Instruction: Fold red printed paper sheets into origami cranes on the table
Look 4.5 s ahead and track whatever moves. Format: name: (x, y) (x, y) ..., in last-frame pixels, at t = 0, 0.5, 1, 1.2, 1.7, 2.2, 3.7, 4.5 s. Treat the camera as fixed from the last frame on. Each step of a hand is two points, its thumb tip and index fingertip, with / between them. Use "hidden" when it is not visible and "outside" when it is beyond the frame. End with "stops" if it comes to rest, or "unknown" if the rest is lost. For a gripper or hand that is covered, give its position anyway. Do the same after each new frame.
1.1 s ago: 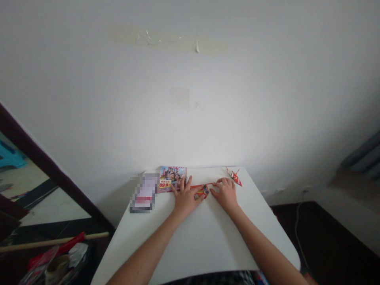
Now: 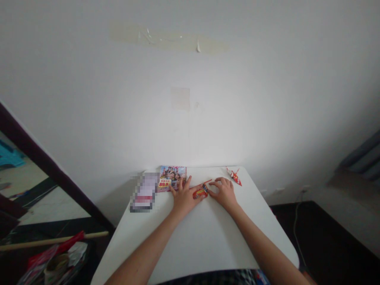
right hand: (208, 190)/(209, 184) (208, 194)/(209, 184) (208, 195)/(209, 184) (210, 192)/(210, 184) (214, 185)/(213, 184) (213, 188)/(212, 184) (211, 191)/(209, 191) (214, 182)/(213, 179)

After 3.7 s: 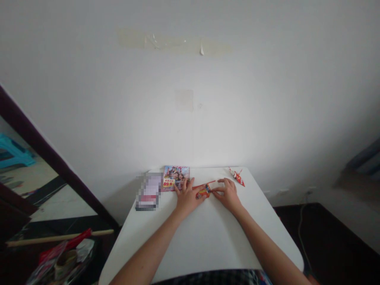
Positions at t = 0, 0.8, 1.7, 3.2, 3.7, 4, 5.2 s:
right hand: (214, 192)/(212, 191) (218, 183)/(216, 180) (219, 184)/(217, 183) (214, 193)/(211, 190) (215, 189)/(213, 187) (217, 185)/(215, 182) (219, 185)/(219, 186)

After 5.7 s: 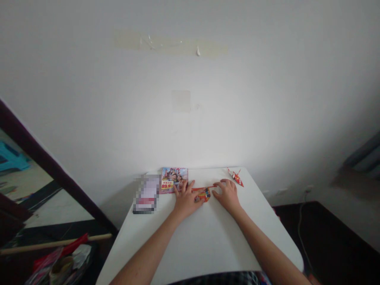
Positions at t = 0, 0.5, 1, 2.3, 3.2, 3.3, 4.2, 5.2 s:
left hand: (204, 200)/(204, 189) (204, 200)/(204, 189) (203, 198)/(203, 187) (203, 199)/(200, 188) (195, 188)/(195, 185) (195, 190)/(195, 184) (199, 196)/(199, 187) (203, 199)/(202, 188)
right hand: (214, 191)/(214, 185) (208, 200)/(209, 188) (212, 194)/(209, 191) (214, 191)/(210, 185) (215, 188)/(215, 189) (215, 188)/(215, 190) (214, 192)/(208, 191) (212, 196)/(207, 190)

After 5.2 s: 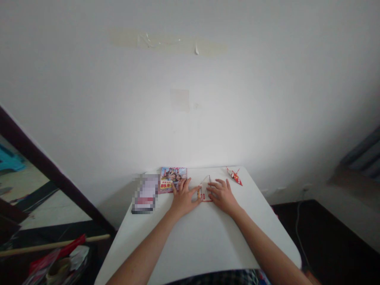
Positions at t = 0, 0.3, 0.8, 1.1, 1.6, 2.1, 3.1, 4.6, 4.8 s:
right hand: (211, 195)/(206, 189) (215, 192)/(207, 187) (209, 197)/(206, 190) (208, 200)/(206, 191) (214, 193)/(210, 191) (212, 191)/(210, 188) (207, 185)/(209, 187) stops

